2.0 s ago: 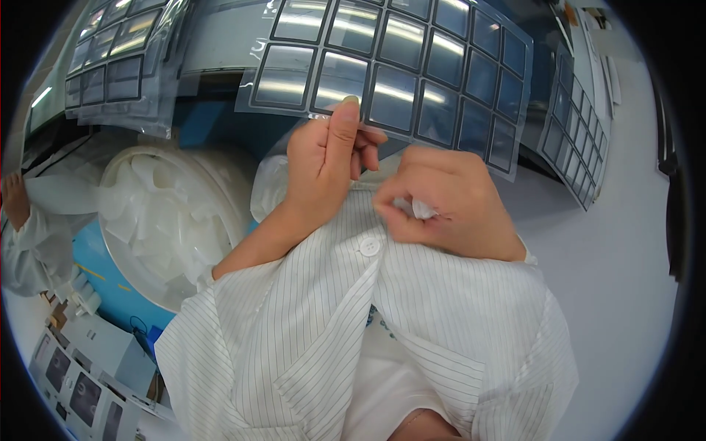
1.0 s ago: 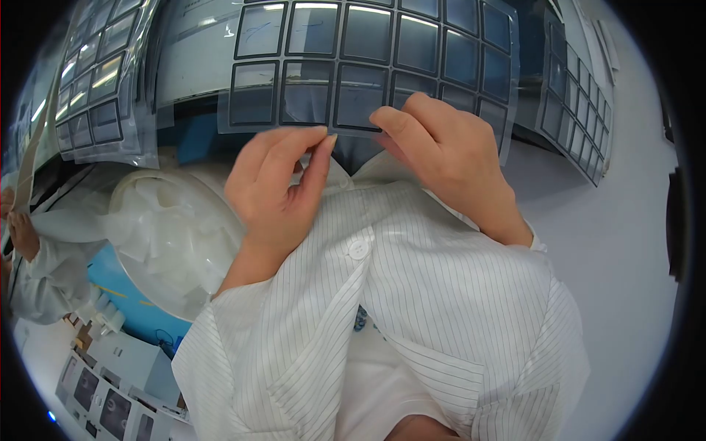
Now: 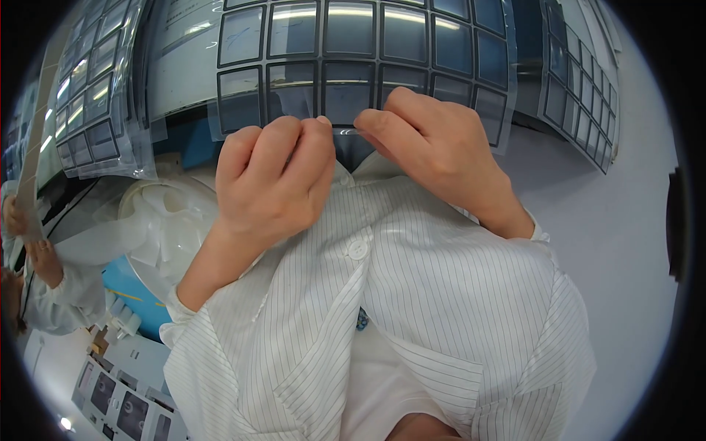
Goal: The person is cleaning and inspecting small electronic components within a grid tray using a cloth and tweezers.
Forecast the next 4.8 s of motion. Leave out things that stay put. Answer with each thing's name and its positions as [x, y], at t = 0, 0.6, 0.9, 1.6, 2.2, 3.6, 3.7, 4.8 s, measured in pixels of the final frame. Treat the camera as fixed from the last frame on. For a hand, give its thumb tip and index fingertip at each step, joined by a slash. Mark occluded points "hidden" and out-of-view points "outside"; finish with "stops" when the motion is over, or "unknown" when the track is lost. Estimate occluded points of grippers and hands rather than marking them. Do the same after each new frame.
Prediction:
clear sheet with black frame grid: [370, 39] [368, 33] [363, 31] [347, 33] [367, 32] stops
white cleaning cloth: hidden hidden hidden [417, 157] [469, 187] [386, 125] [381, 176] [485, 149]
left hand: [312, 136]/[315, 134] [335, 155]/[338, 147] [318, 131]/[330, 120] [334, 132]/[345, 123] [344, 133]/[353, 125] [359, 134]/[383, 130] [357, 132]/[381, 126] [419, 133]/[432, 139]
right hand: [374, 133]/[371, 123] [360, 131]/[356, 116] [356, 126]/[345, 112] [379, 146]/[374, 136] [454, 202]/[445, 189] [402, 139]/[385, 134] [402, 171]/[386, 170] [477, 169]/[480, 152]

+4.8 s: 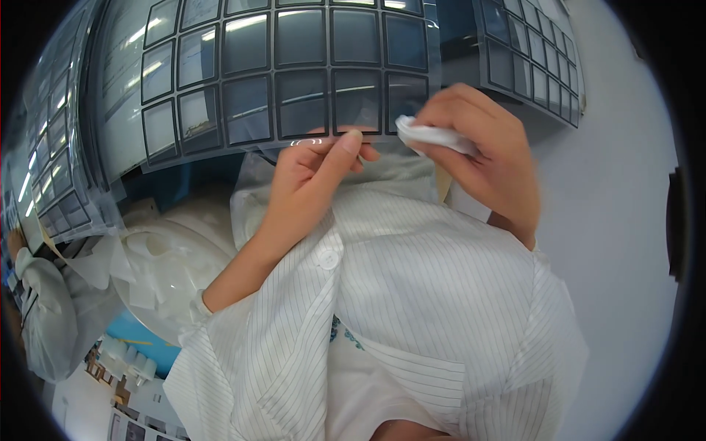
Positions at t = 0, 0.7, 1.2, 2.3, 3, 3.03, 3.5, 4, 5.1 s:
clear sheet with black frame grid: [281, 50] [285, 45] [284, 49] [282, 59] [549, 54] [547, 53] [532, 52] [528, 50] [520, 41]
white cleaning cloth: [432, 136] [403, 217] [554, 19] outside stops
left hand: [352, 138]/[372, 140] [346, 129]/[379, 134] [328, 163]/[330, 132] [151, 168]/[185, 174] [492, 47]/[458, 58] [491, 48]/[455, 59] [493, 58]/[453, 59] [484, 58]/[449, 52] [476, 73]/[447, 72]
right hand: [422, 161]/[419, 143] [408, 232]/[405, 214] unknown

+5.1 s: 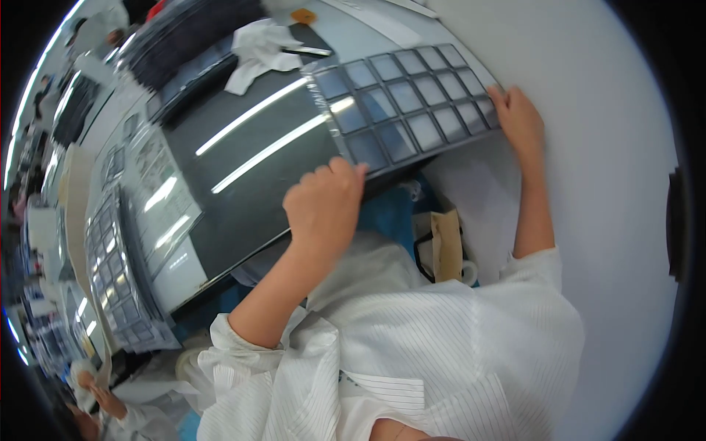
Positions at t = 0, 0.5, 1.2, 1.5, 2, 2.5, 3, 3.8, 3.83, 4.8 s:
clear sheet with black frame grid: [403, 101] [427, 88] [419, 113] [332, 151] [263, 225] [266, 225] [254, 239] stops
clear sheet with black frame grid: hidden [422, 91] [415, 114] [338, 149] [292, 207] [296, 203] hidden hidden hidden hidden
slim metal blade tool: [309, 51] [309, 51] [309, 51] [309, 51] [310, 49] [346, 13] [224, 244] [204, 293] [204, 293] [218, 284]
left hand: [365, 172]/[340, 188] [402, 217]/[398, 230] [340, 171]/[377, 181] [263, 252]/[295, 243] [227, 306]/[250, 298] [231, 287]/[246, 288] [228, 293]/[244, 291] [220, 285]/[239, 279] [219, 285]/[238, 279] [219, 290]/[238, 285]
right hand: [495, 90]/[508, 104] [498, 90]/[505, 104] [498, 117]/[487, 106] [431, 140]/[420, 123] [321, 49]/[324, 44] [372, 28]/[370, 27] [244, 230]/[238, 229] [220, 278]/[208, 281] [221, 278]/[208, 281] [234, 270]/[225, 271]

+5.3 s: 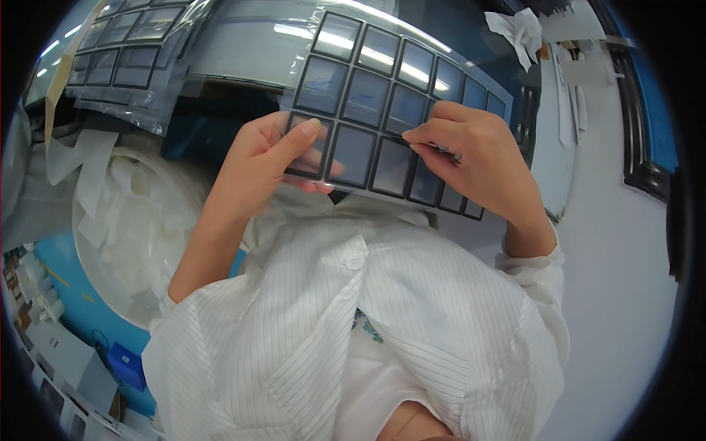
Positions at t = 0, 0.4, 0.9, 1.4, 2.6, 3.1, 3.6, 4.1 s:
clear sheet with black frame grid: [399, 116] [411, 121] [438, 98] stops
slim metal blade tool: [425, 144] [476, 169] [537, 183] [546, 171] [549, 58] [550, 49] [549, 29] [530, 90]
clear strip of black frames: hidden hidden [391, 188] [510, 152] [552, 7] [545, 1] outside outside
left hand: [318, 124]/[324, 140] [310, 123]/[318, 140] [322, 142]/[328, 156] [454, 26]/[437, 47] unknown
right hand: [424, 148]/[418, 139] [470, 169]/[466, 163] [536, 181]/[538, 175] [508, 188]/[497, 159] [530, 50]/[509, 34] [526, 39]/[511, 28] [527, 16]/[535, 23] [506, 99]/[508, 89]

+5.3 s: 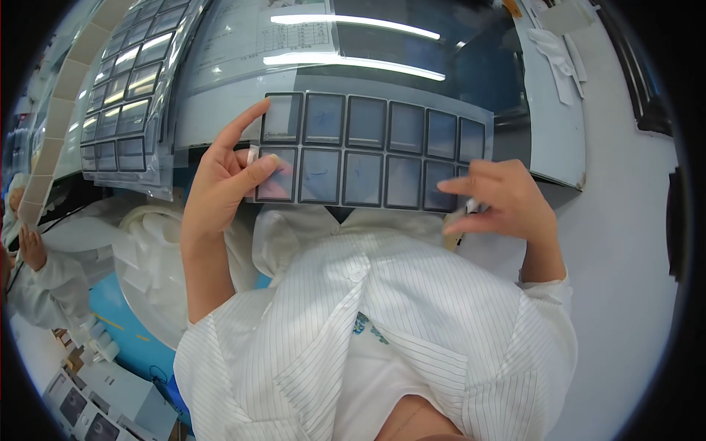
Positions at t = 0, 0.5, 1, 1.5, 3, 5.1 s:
clear sheet with black frame grid: [377, 154] [356, 154] [352, 157] [356, 157] [382, 129] outside
slim metal blade tool: [469, 206] [314, 147] [271, 147] hidden [502, 139] [498, 5]
clear strip of black frames: hidden hidden hidden hidden [346, 201] outside
left hand: [272, 160]/[265, 107] [282, 169]/[280, 114] [286, 169]/[286, 113] [286, 168]/[286, 113] [295, 204]/[293, 133] outside
right hand: [453, 206]/[444, 178] [344, 147]/[313, 139] [305, 147]/[279, 143] [318, 147]/[301, 142] [494, 167]/[502, 148] outside

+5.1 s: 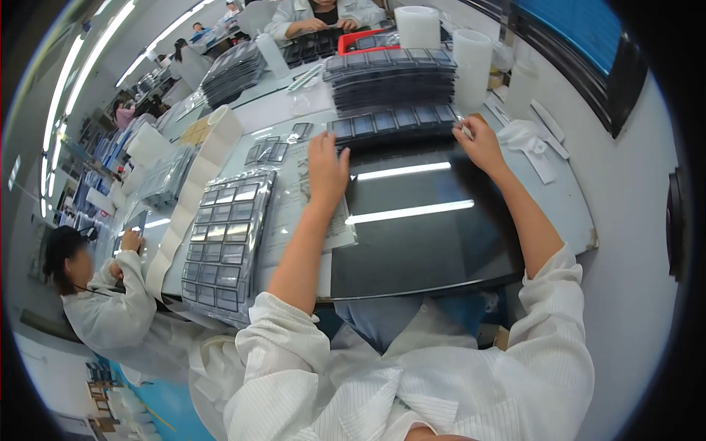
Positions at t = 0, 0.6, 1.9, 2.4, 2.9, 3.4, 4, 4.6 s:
slim metal blade tool: [464, 130] [446, 153] [450, 151] [450, 151] [450, 150] [445, 149] [467, 159] [496, 174]
clear sheet with black frame grid: [226, 237] [226, 237] [226, 237] [226, 237] [233, 241] [225, 244] [381, 143] [407, 259]
left hand: [347, 153]/[332, 132] [362, 234]/[359, 224] [250, 314]/[236, 273] [227, 311]/[228, 277] [205, 293]/[186, 293] [185, 274]/[195, 278] [243, 94]/[299, 91] [322, 254]/[328, 262]
right hand: [454, 130]/[462, 125] [440, 155]/[443, 149] [441, 152]/[447, 149] [441, 152]/[447, 149] [442, 152]/[448, 149] [438, 150]/[444, 146] [428, 141]/[405, 163] [475, 179]/[480, 199]

